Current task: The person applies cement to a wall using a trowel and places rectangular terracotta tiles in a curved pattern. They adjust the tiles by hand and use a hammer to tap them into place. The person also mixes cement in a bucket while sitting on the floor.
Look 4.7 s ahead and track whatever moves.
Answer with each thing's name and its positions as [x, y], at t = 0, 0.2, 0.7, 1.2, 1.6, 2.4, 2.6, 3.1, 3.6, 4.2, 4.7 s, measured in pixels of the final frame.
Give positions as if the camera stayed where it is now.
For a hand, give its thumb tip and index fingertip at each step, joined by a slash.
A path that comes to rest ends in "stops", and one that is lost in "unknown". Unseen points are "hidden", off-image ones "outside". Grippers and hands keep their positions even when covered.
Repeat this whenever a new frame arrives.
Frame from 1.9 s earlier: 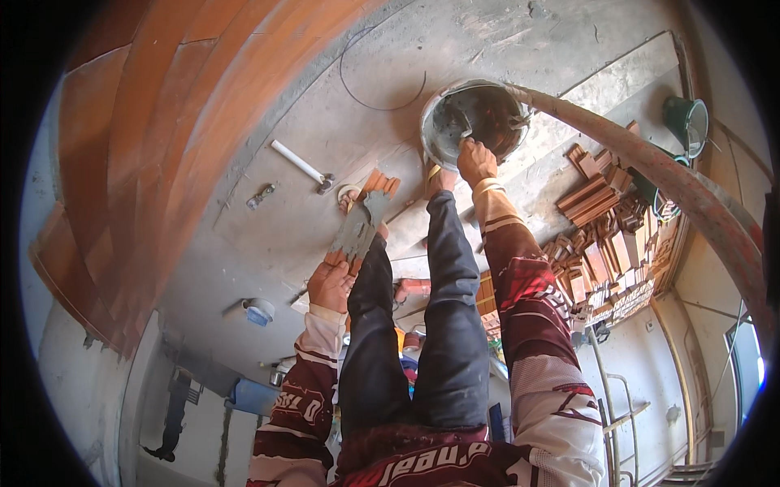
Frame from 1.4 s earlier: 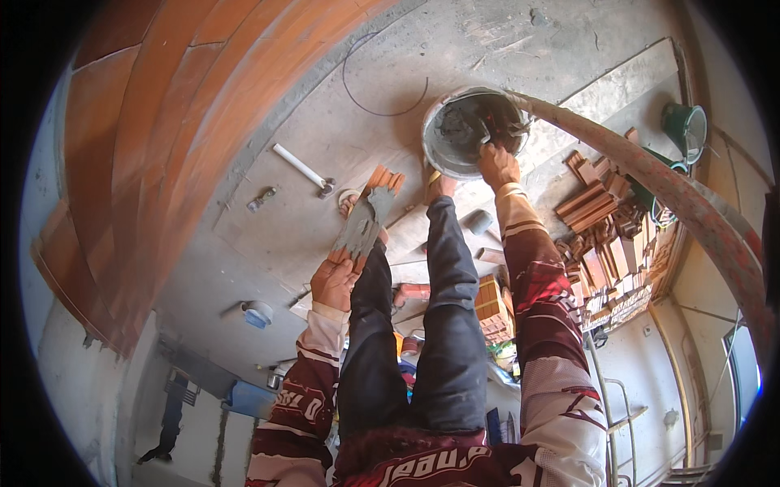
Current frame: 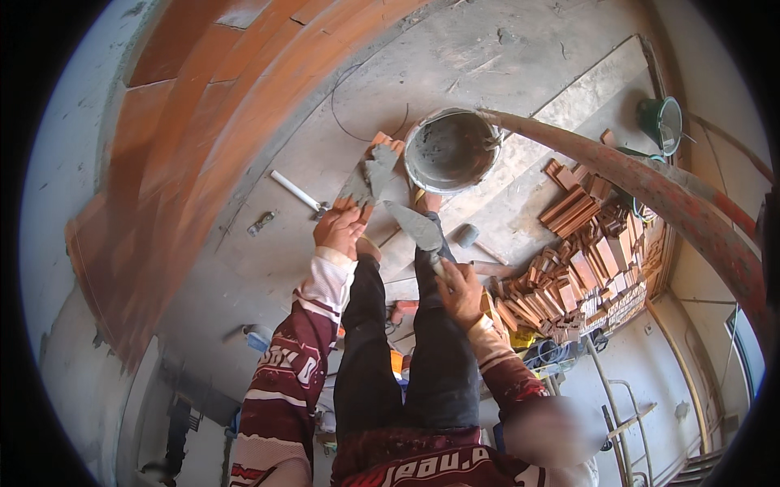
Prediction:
rectangular terracotta tile with mortar: [367, 179] [358, 182] [353, 231] [359, 220] [371, 190] [357, 182] [357, 196] [360, 203] [374, 170] [355, 175] [352, 215]
trowel with pale wooden handle: [429, 248] [473, 191] [459, 156] [447, 167] [448, 192] [463, 182] [453, 153] [434, 163] [419, 212] [456, 189] [432, 155]
left hand: [355, 211]/[351, 202] [341, 220]/[337, 212] [336, 261]/[333, 252] [341, 251]/[338, 242] [357, 226]/[354, 216] [345, 219]/[341, 210] [342, 233]/[339, 224] [349, 234]/[346, 226] [359, 202]/[356, 195] [335, 223]/[330, 208] [334, 252]/[334, 239]
right hand: [444, 276]/[448, 256] [468, 219]/[474, 203] [455, 169]/[459, 165] [449, 177]/[450, 177] [456, 219]/[460, 206] [463, 207]/[464, 194] [450, 165]/[453, 168] [450, 182]/[445, 182] [424, 251]/[432, 229] [456, 200]/[458, 204] [440, 160]/[431, 160]

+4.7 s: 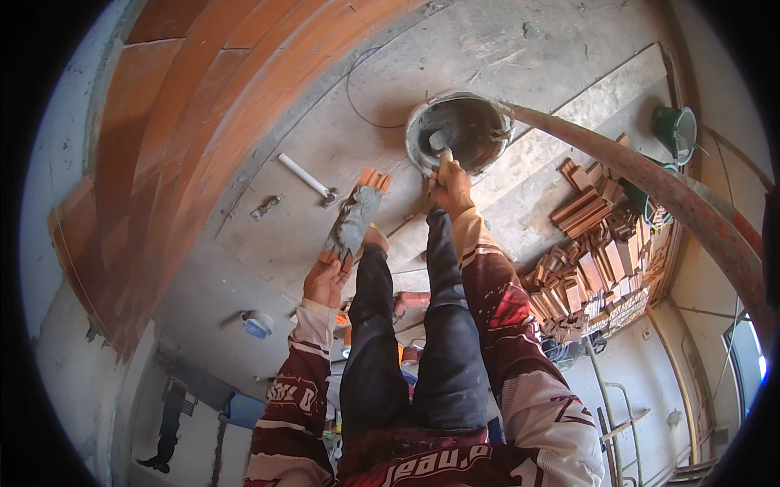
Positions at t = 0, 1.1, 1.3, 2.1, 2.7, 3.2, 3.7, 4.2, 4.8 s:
rectangular terracotta tile with mortar: [355, 220] [369, 194] [349, 155] [176, 79] [181, 59] [145, 72] [119, 45] [118, 26] [138, 9]
trowel with pale wooden handle: [444, 153] [463, 169] stops
left hand: [335, 263]/[334, 247] [323, 266]/[330, 229] [292, 252]/[296, 209] [135, 226]/[132, 215] [130, 216]/[134, 197] [102, 242]/[82, 226] [94, 237]/[80, 237] [93, 207]/[67, 202] [95, 197]/[69, 194]
right hand: [452, 159]/[442, 159] [477, 142]/[454, 113] [468, 106]/[463, 55] outside outside outside unknown

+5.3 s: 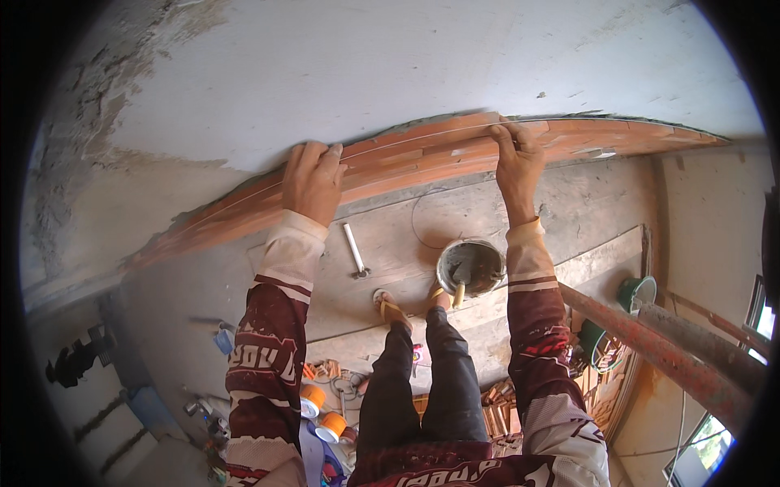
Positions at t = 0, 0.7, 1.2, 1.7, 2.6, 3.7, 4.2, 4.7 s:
left hand: [341, 164]/[339, 147] [337, 165]/[335, 148] [337, 164]/[334, 146] [338, 164]/[335, 146] [335, 164]/[333, 147] [332, 169]/[329, 146] [391, 345]/[382, 358] [377, 368]/[372, 354]
right hand: [496, 127]/[498, 122] [493, 128]/[495, 125] [489, 132]/[491, 127] [489, 132]/[493, 128] [488, 134]/[491, 128] [486, 142]/[491, 130] [445, 314]/[450, 321] [506, 321]/[508, 314]

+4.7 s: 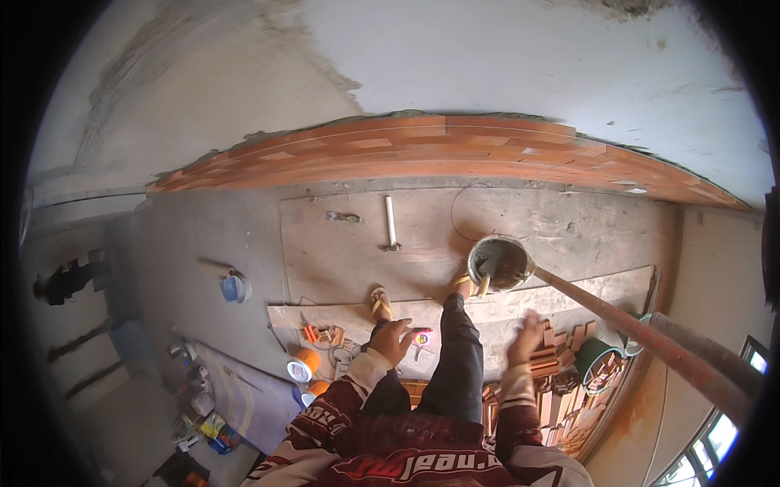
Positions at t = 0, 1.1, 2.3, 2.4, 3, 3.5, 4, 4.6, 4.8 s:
left hand: [412, 335]/[409, 320] [307, 350]/[305, 351] [302, 383]/[314, 355] [293, 354]/[336, 345] [284, 342]/[291, 337] [309, 348]/[312, 348] [315, 359]/[319, 361] [327, 383]/[330, 378] [316, 383]/[318, 379]
right hand: [532, 317]/[534, 312] [467, 400]/[472, 397] outside/[259, 435] outside/[271, 446] [576, 357]/[577, 348] unknown

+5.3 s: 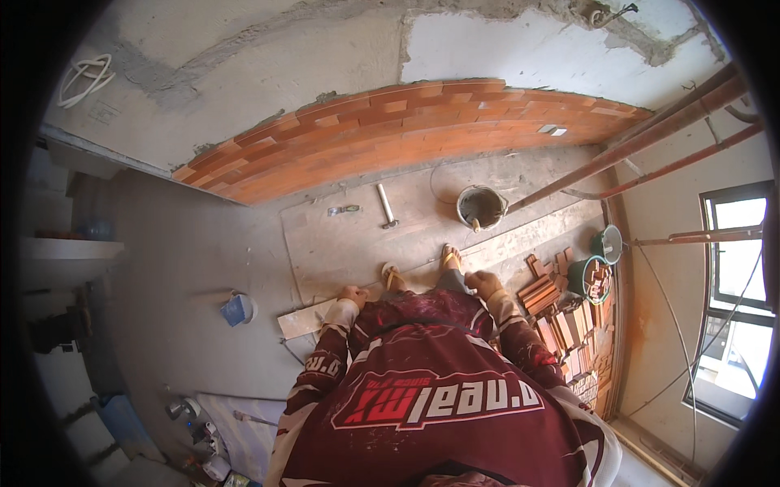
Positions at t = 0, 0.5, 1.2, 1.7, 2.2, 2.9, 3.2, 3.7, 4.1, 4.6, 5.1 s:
left hand: [366, 291]/[359, 295] [366, 285]/[360, 287] [392, 291]/[387, 290] [396, 323]/[394, 309] [354, 355]/[347, 361] [368, 391]/[364, 389] [381, 376]/[376, 373] [368, 376]/[364, 372] [376, 360]/[368, 350] [431, 283]/[423, 278] [426, 290]/[418, 291]
right hand: [466, 275]/[468, 284] [455, 304]/[462, 311] [466, 279]/[480, 279] [476, 257]/[475, 258] [496, 330]/[500, 325] [496, 363]/[497, 355] [493, 369]/[492, 360] [500, 368]/[498, 356] [483, 320]/[481, 304] [519, 265]/[518, 269] [482, 303]/[482, 306]

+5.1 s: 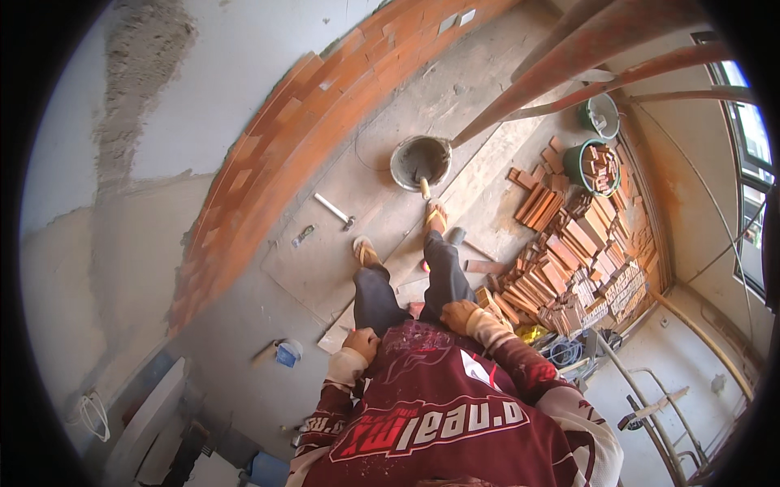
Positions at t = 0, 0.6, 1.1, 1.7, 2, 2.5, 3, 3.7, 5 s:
trowel with pale wooden handle: [422, 180] [422, 180] [424, 175] [409, 183] [436, 190] [406, 201] [403, 214] [399, 205] [429, 215]
gray cement bucket: [420, 163] [420, 163] [420, 163] [419, 173] [418, 191] [415, 196] [413, 192] [415, 188] [423, 176]
left hand: [378, 339]/[373, 341] [340, 307]/[339, 311] [400, 138]/[393, 134] [403, 152]/[400, 150] [409, 177]/[406, 174] [396, 186]/[394, 184] [395, 182]/[392, 180] [389, 175]/[386, 175] [412, 154]/[404, 159]
right hand: [441, 320]/[444, 318] [418, 222]/[427, 214] [427, 178]/[432, 180] [414, 194]/[416, 191] [436, 199]/[439, 196] [411, 212]/[406, 212] [407, 219]/[403, 226] [408, 210]/[402, 212] [425, 235]/[427, 229]

